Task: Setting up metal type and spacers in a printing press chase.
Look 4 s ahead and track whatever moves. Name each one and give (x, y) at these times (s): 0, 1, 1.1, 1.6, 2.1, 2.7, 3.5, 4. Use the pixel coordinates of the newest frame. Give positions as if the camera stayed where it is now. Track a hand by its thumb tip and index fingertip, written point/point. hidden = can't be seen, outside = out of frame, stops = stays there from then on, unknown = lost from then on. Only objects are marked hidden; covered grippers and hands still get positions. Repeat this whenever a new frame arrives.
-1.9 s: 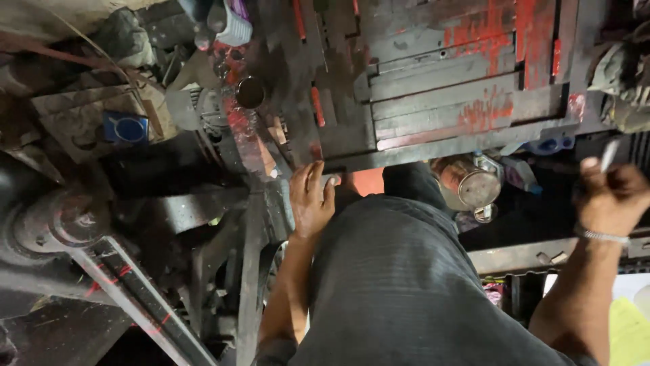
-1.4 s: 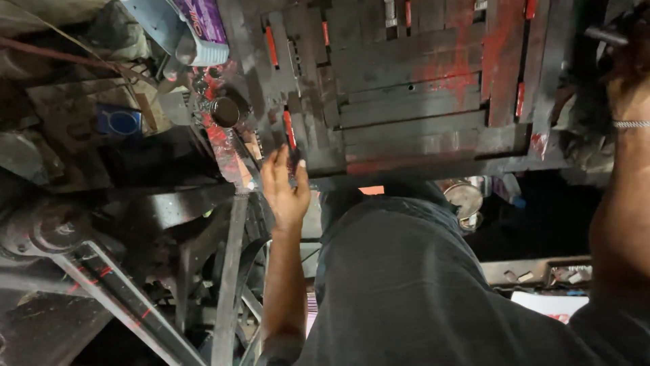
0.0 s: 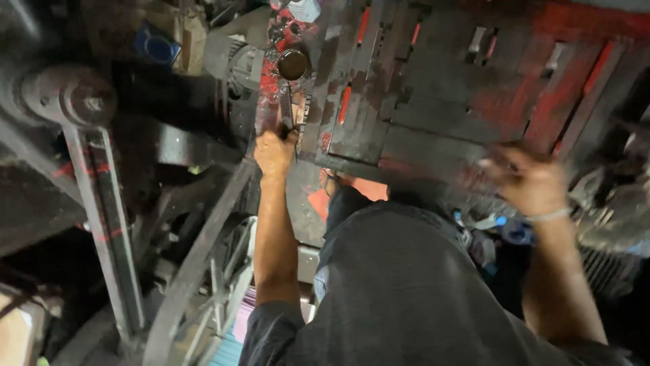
long flat metal strip: (285, 110) (499, 166) (500, 149) (516, 153) (488, 147) (419, 124) (541, 140) (478, 142)
left hand: (294, 133)/(272, 136) (331, 195)/(331, 184) (321, 195)/(320, 185) (320, 192)/(319, 181) (333, 195)/(334, 183) (335, 199)/(334, 187) (347, 196)/(347, 184) (331, 203)/(330, 192)
right hand: (482, 165)/(496, 153) (521, 188)/(529, 181) (516, 171)/(527, 169) (535, 169)/(553, 169) (503, 157)/(519, 162) (463, 141)/(470, 140) (551, 174)/(568, 160) (512, 170)/(509, 150)

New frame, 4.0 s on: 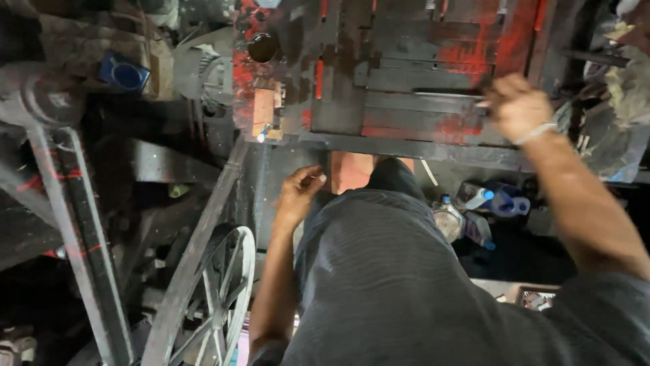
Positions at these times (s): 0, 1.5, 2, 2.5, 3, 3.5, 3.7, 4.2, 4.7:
long flat metal strip: (454, 98) (446, 97) (453, 100) (455, 103) (256, 123) (247, 118) (248, 118) (243, 114) (249, 119)
light grey rag: (632, 81) (632, 81) (632, 81) (632, 81) (632, 81) (610, 126) outside (638, 96) (638, 96)
dark ink-stained rag: (604, 137) (604, 137) (604, 137) (604, 137) (604, 137) (604, 137) (604, 137) (597, 145) (613, 157)
left hand: (323, 179)/(320, 169) (300, 172)/(299, 163) (309, 170)/(308, 161) (362, 162)/(363, 146) (276, 147)/(274, 145) (250, 140)/(245, 139) (255, 135)/(248, 134) stops
right hand: (491, 114)/(485, 94) (469, 115)/(479, 103) (486, 123)/(484, 100) (464, 140)/(475, 133) (489, 127)/(492, 127) (634, 138)/outside outside (599, 148)/(634, 150) (608, 184)/(615, 183)

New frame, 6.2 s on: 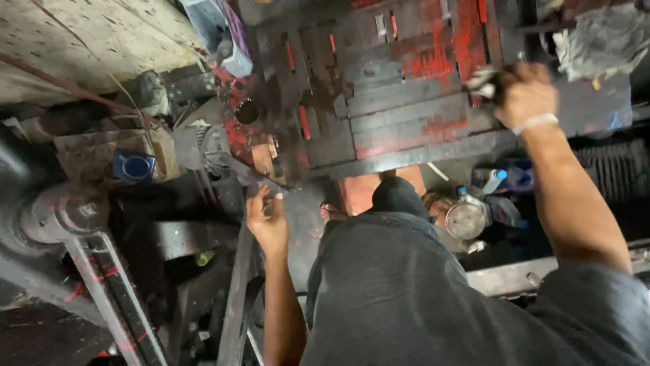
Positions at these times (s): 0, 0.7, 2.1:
long flat metal strip: (254, 175) (248, 141) (248, 141)
dark ink-stained rag: (493, 83) (556, 86) (556, 86)
left hand: (278, 196)/(267, 186) (295, 46)/(272, 38) (292, 33)/(271, 42)
right hand: (505, 106)/(506, 84) (545, 14)/(555, 6) outside

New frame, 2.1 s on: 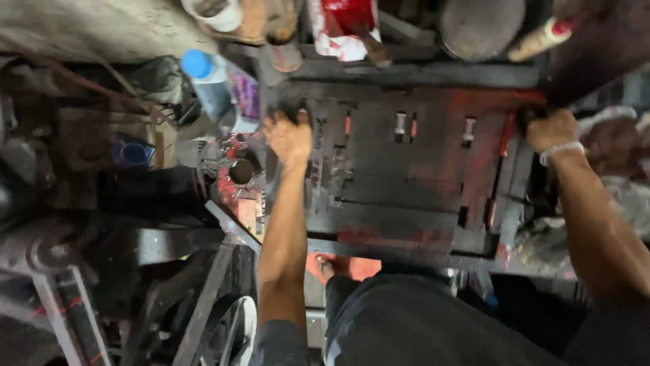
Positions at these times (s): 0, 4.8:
metal chase with type and spacers: (401, 173) outside
left hand: (302, 114)/(280, 115) outside
right hand: (528, 118)/(532, 122) outside

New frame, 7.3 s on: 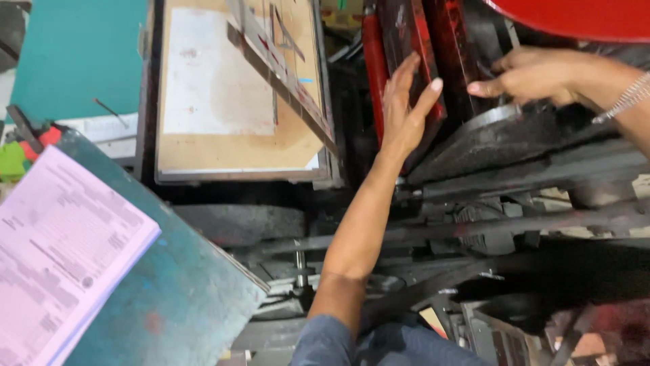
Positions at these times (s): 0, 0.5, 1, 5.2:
metal chase with type and spacers: (411, 61) (426, 39) (426, 77) (426, 77)
spoked press flywheel: (305, 313) (305, 313) hidden (336, 312)
left hand: (438, 83)/(414, 53) (468, 81)/(443, 53) (425, 82)/(413, 61) (358, 292)/(339, 274)
right hand: (470, 94)/(501, 66) (496, 16)/(502, 52) (605, 230)/(608, 176) outside

